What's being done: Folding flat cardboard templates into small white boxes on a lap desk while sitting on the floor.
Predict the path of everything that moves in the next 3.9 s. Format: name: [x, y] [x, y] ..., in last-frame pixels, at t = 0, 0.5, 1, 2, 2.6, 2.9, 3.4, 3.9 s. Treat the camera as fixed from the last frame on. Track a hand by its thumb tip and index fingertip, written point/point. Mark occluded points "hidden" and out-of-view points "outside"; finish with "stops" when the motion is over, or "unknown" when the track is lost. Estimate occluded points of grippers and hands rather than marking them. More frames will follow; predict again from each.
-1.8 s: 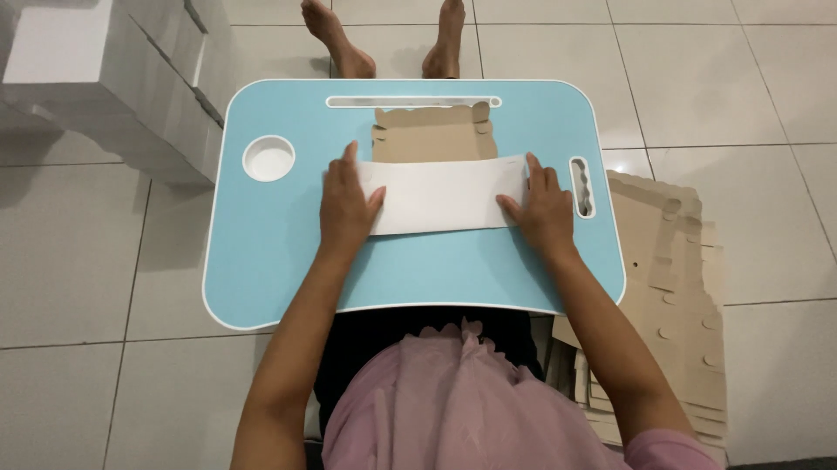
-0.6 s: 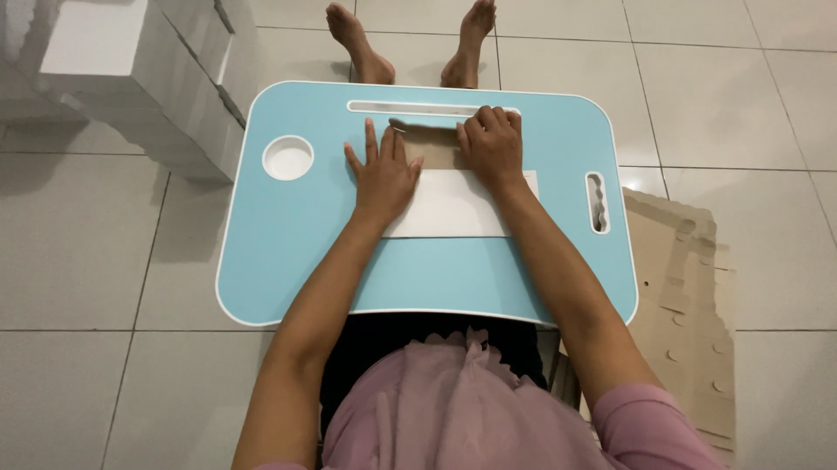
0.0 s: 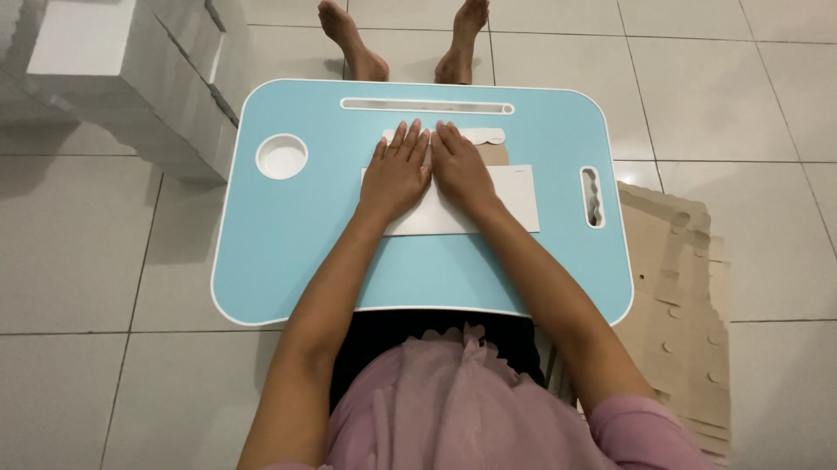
left hand: [428, 168]/[426, 134] [458, 174]/[460, 140] [427, 162]/[421, 128] [452, 188]/[443, 152] [440, 224]/[426, 176] [453, 230]/[433, 172] [444, 225]/[428, 169] [407, 191]/[417, 146]
right hand: [435, 155]/[432, 135] [463, 157]/[477, 132] [430, 160]/[439, 136] [465, 212]/[459, 182] [461, 203]/[472, 162] [450, 223]/[456, 171] [468, 221]/[473, 163] [489, 179]/[477, 148]

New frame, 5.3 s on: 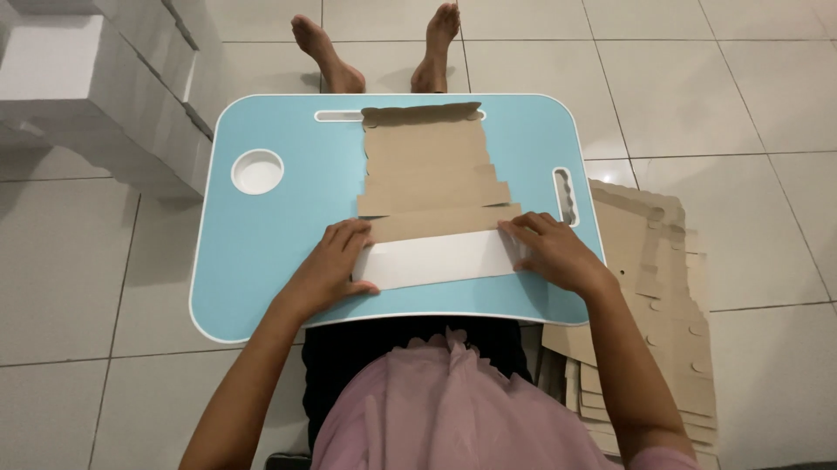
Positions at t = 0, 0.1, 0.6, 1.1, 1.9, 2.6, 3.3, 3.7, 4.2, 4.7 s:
white and brown cardboard box template: [432, 198] [432, 199] [426, 191] [432, 186] [419, 183] [404, 182] [407, 179] [415, 178] [422, 205] [423, 214]
left hand: [376, 294]/[370, 242] [378, 296]/[371, 243] [361, 271]/[366, 284] [416, 285]/[436, 266] [437, 316]/[455, 264] [451, 319]/[445, 258] [379, 176]/[371, 148] [414, 173]/[405, 144] [442, 200]/[436, 168] [441, 211]/[442, 181]
right hand: [521, 265]/[504, 228] [520, 262]/[499, 227] [515, 265]/[505, 264] [471, 294]/[452, 267] [506, 181]/[496, 157] [409, 197]/[434, 156] [407, 194]/[431, 158] [415, 190]/[429, 159] [492, 138]/[490, 129] [460, 96]/[471, 110]

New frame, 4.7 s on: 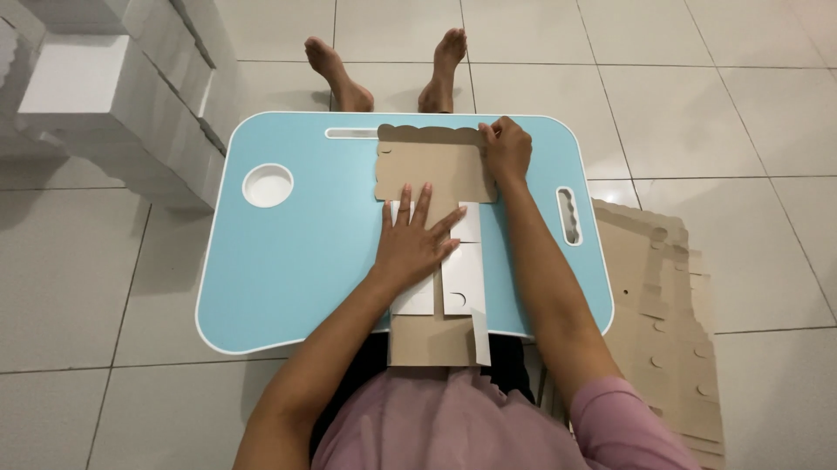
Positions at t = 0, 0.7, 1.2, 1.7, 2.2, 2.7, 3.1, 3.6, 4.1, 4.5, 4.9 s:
white and brown cardboard box template: [438, 239] [438, 238] [436, 237] [437, 236] [437, 239] [440, 240] [449, 248] [447, 228] [448, 223] [454, 224] [456, 223]
left hand: [458, 239]/[459, 208] [457, 238]/[462, 209] [458, 240]/[459, 213] [351, 159]/[347, 135] [411, 152]/[412, 124] [427, 152]/[410, 122] [422, 254]/[414, 216] [384, 260]/[392, 217] [434, 357]/[415, 300] [436, 338]/[423, 297] [430, 288]/[414, 287]
right hand: [480, 123]/[490, 137] [490, 118]/[487, 132] [444, 155]/[459, 138] [432, 162]/[462, 135] [432, 162]/[460, 134] [445, 153]/[463, 124] [466, 277]/[480, 231] [504, 254]/[494, 216] [461, 342]/[479, 288] [476, 338]/[484, 304] [491, 303]/[485, 287]

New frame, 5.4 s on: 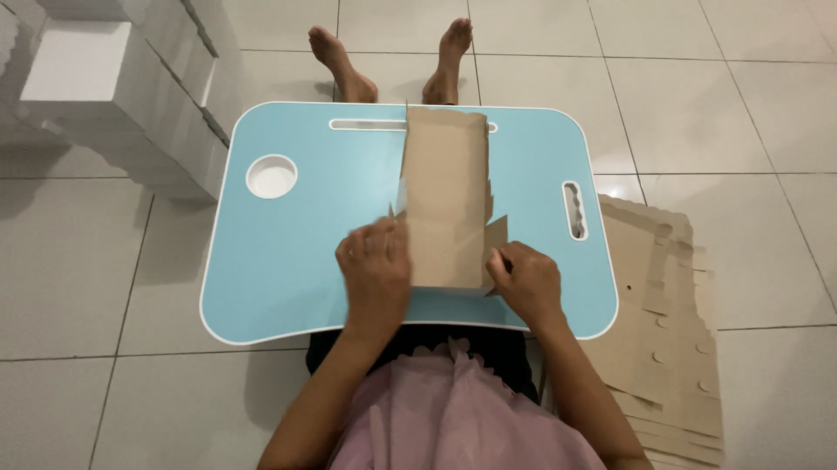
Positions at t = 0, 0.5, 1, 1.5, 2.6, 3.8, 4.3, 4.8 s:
white and brown cardboard box template: [445, 204] [428, 187] [422, 183] [425, 183] [456, 178] [455, 178] [443, 176] [425, 174]
left hand: [400, 242]/[402, 227] [451, 270]/[451, 256] [445, 260]/[441, 243] [450, 259]/[447, 243] [429, 237]/[415, 207] [434, 245]/[424, 211] [400, 230]/[390, 198] [473, 156]/[463, 155]
right hand: [496, 248]/[505, 273] [475, 249]/[465, 250] [471, 249]/[479, 218] [466, 247]/[477, 213] [432, 267]/[444, 240] [452, 251]/[447, 235] [412, 263]/[412, 256] [463, 191]/[471, 208]

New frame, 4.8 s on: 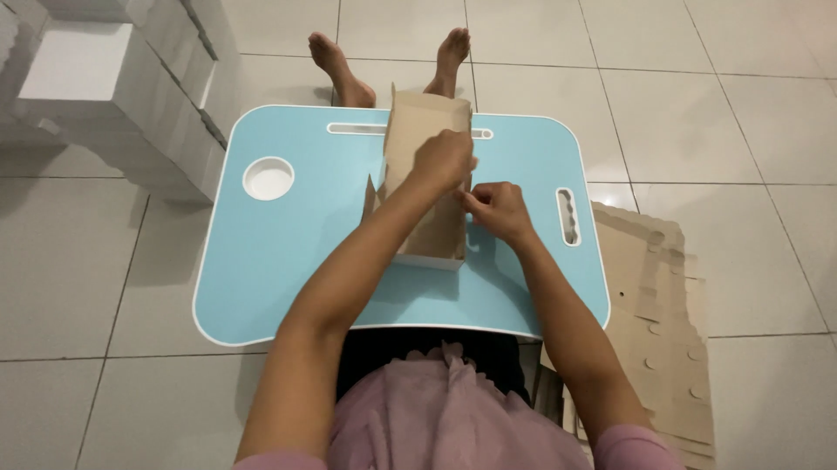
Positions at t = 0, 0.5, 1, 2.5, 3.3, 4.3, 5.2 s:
white and brown cardboard box template: [424, 180] [428, 169] [423, 176] [428, 179] [426, 155] [425, 154] [448, 146]
left hand: [472, 164]/[461, 163] [452, 155]/[460, 146] [457, 136]/[464, 129] [472, 153]/[467, 148] [476, 162]/[463, 163] [483, 165]/[465, 164] [461, 172]/[471, 165]
right hand: [460, 197]/[468, 214] [492, 172]/[488, 187] [465, 189]/[471, 199] [478, 187]/[480, 208] [491, 167]/[489, 177] [490, 170]/[487, 182] [486, 168]/[489, 161]

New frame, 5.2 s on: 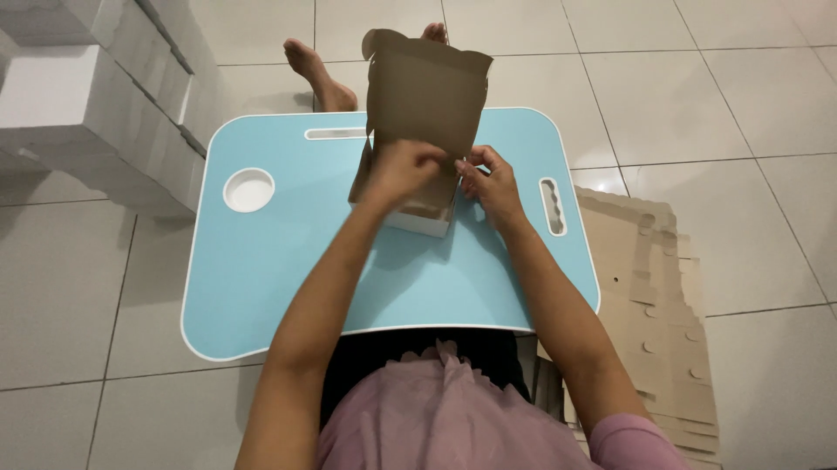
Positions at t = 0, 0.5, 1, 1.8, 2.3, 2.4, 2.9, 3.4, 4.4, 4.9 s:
white and brown cardboard box template: [417, 144] [404, 160] [413, 150] [412, 147] [411, 149] [410, 150] [409, 155] [409, 157] [406, 162] [397, 169]
left hand: [432, 168]/[443, 161] [354, 164]/[347, 157] [349, 172]/[345, 152] [348, 164]/[339, 158] [350, 163]/[339, 158] [350, 163]/[338, 158] [352, 160]/[336, 161] [353, 158]/[336, 159] [338, 156]/[339, 151] [349, 169]/[338, 117]
right hand: [457, 162]/[460, 155] [473, 148]/[471, 139] [370, 150]/[371, 148] [364, 157]/[367, 151] [361, 158]/[366, 154] [362, 159]/[370, 152] [362, 162]/[375, 161] [358, 161]/[376, 175] [366, 171]/[369, 163] [379, 179]/[366, 159]

